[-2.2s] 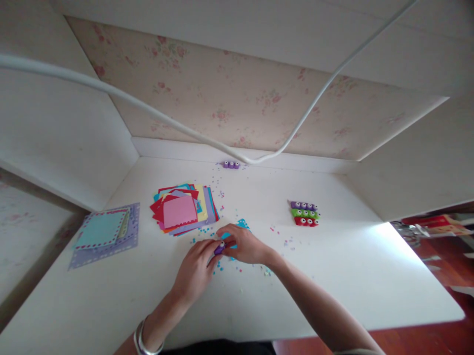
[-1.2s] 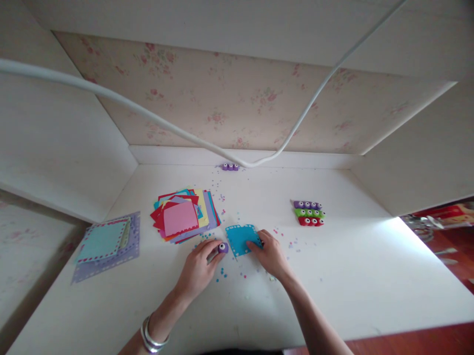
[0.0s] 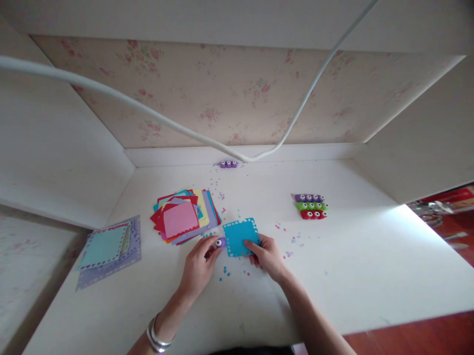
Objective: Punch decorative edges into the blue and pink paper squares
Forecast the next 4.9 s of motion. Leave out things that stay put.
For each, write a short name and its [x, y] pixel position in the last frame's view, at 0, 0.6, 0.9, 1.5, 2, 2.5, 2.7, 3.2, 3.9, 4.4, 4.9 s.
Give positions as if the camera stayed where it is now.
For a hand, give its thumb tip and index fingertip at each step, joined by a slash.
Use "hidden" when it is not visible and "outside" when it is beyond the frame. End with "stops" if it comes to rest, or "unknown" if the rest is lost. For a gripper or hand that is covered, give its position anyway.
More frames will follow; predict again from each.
left hand: [221, 248]/[219, 239] [220, 248]/[218, 239] [220, 248]/[219, 238] [220, 248]/[219, 239] [220, 248]/[219, 239] [220, 248]/[219, 238] [222, 248]/[221, 238] [218, 247]/[220, 236] [218, 247]/[221, 238] [220, 247]/[221, 238] [222, 236]/[222, 235]

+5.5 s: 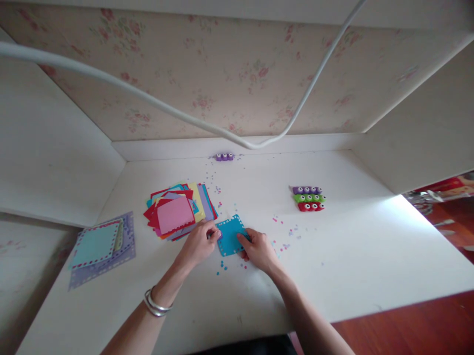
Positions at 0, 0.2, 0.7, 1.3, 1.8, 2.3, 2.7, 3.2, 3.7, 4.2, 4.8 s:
blue paper square: [232, 236] [232, 236] [241, 236] [238, 237] [238, 237] [238, 237] [238, 237] [238, 237] [238, 237] [238, 237] [240, 242]
purple craft punch: [213, 235] [209, 237] [207, 238] [229, 250] [302, 181] [296, 184] stops
purple craft punch: [230, 157] [230, 157] [230, 157] [230, 157] [230, 157] [230, 157] [230, 157] [231, 159] [219, 242] [219, 251] [215, 244]
left hand: [218, 231]/[218, 237] [217, 231]/[217, 235] [210, 241]/[206, 230] [226, 252]/[230, 240] [224, 256]/[229, 250] [222, 255]/[229, 250] [221, 254]/[229, 250] [216, 250]/[225, 248] [210, 248]/[212, 236] [217, 256]/[220, 241] [214, 250]/[215, 239]
right hand: [240, 235]/[241, 246] [241, 234]/[242, 245] [250, 233]/[251, 234] [231, 254]/[222, 244] [301, 181]/[302, 180] [297, 182]/[301, 183] [258, 166]/[256, 160] [231, 161]/[230, 160] [224, 239]/[217, 216] [237, 241]/[236, 228] [248, 246]/[249, 229]

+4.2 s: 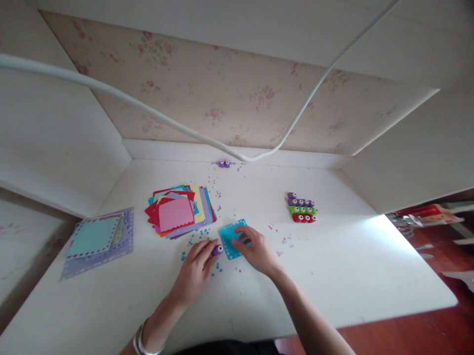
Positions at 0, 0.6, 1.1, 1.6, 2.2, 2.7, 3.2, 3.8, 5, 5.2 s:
left hand: [215, 255]/[219, 241] [213, 250]/[214, 239] [214, 250]/[216, 241] [213, 249]/[215, 239] [215, 249]/[216, 240] [215, 250]/[218, 241] [217, 250]/[220, 239] [220, 251]/[220, 238] [212, 245]/[214, 242] [210, 252]/[211, 241]
right hand: [235, 243]/[234, 230] [244, 249]/[246, 233] [246, 240]/[249, 242] [242, 241]/[241, 244] [240, 244]/[240, 247] [239, 245]/[238, 247] [239, 245]/[241, 249] [237, 245]/[240, 250] [243, 244]/[245, 249] [246, 243]/[248, 243]

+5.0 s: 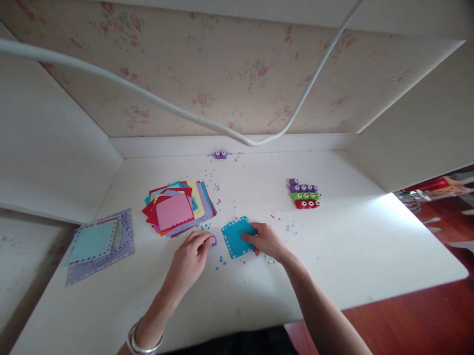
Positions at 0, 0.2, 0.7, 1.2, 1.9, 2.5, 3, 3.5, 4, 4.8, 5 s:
blue paper square: [240, 238] [243, 238] [242, 237] [242, 237] [242, 237] [242, 237] [242, 237] [242, 237] [242, 237] [248, 232] [249, 235]
purple craft punch: [212, 241] [211, 242] [228, 254] [294, 195] [301, 179] stops
purple craft punch: [223, 155] [223, 155] [223, 155] [223, 155] [223, 155] [223, 155] [224, 157] [246, 189] [226, 234] [222, 234] [220, 234]
left hand: [212, 241]/[214, 237] [212, 247]/[211, 237] [225, 259]/[230, 245] [228, 260]/[233, 248] [226, 262]/[235, 250] [224, 260]/[234, 251] [224, 259]/[233, 251] [234, 243]/[239, 238] [230, 239]/[228, 229] [223, 239]/[222, 226] [222, 238]/[223, 227]
right hand: [245, 236]/[247, 242] [248, 236]/[250, 234] [235, 256]/[223, 245] [297, 197]/[296, 194] [303, 176]/[302, 178] [232, 164]/[230, 154] [226, 161]/[223, 160] [248, 191]/[245, 185] [231, 241]/[222, 219] [252, 235]/[256, 217] [254, 230]/[255, 226]

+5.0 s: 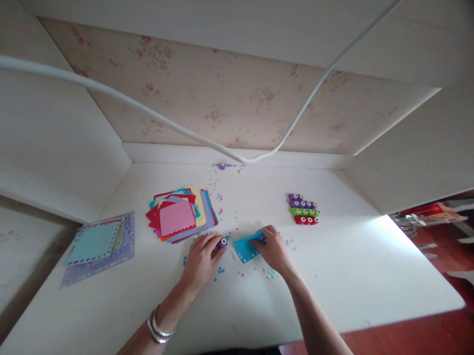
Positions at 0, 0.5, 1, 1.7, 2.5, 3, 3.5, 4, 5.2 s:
blue paper square: [249, 247] [246, 245] [245, 245] [242, 249] stops
purple craft punch: [221, 244] [223, 242] [224, 242] [224, 243] [223, 243] [223, 242] [219, 245] [213, 246] [308, 195]
left hand: [224, 247]/[225, 237] [222, 247]/[224, 237] [223, 247]/[224, 238] [224, 248]/[225, 238] [226, 242]/[228, 239] [225, 238]/[225, 245] [218, 240]/[220, 243] [213, 251]/[216, 241] [219, 254]/[225, 252]
right hand: [254, 241]/[255, 238] [250, 239]/[251, 243] [249, 241]/[250, 245] [248, 245]/[249, 251] [246, 247]/[248, 254] [245, 247]/[249, 254] [247, 248]/[251, 255] [253, 243]/[253, 225] [307, 193]/[308, 195]

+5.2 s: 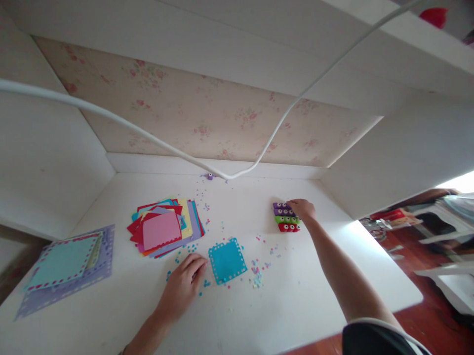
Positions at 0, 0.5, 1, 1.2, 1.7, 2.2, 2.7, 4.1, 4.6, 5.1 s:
blue paper square: [227, 261] [227, 261] [227, 261] [227, 261] [227, 261] [231, 260] [224, 264] [214, 268] [212, 273] [215, 267]
purple craft punch: [210, 177] [210, 177] [208, 177] [217, 185] [236, 211] [239, 235] [233, 238] [233, 244] [234, 246] [235, 248]
left hand: [205, 266]/[211, 263] [205, 266]/[212, 264] [200, 263]/[207, 262] [201, 264]/[208, 263] [206, 266]/[211, 264] [226, 255]/[223, 243] [215, 260]/[209, 249] [208, 268]/[199, 258] [206, 267]/[207, 251] [212, 257]/[211, 245]

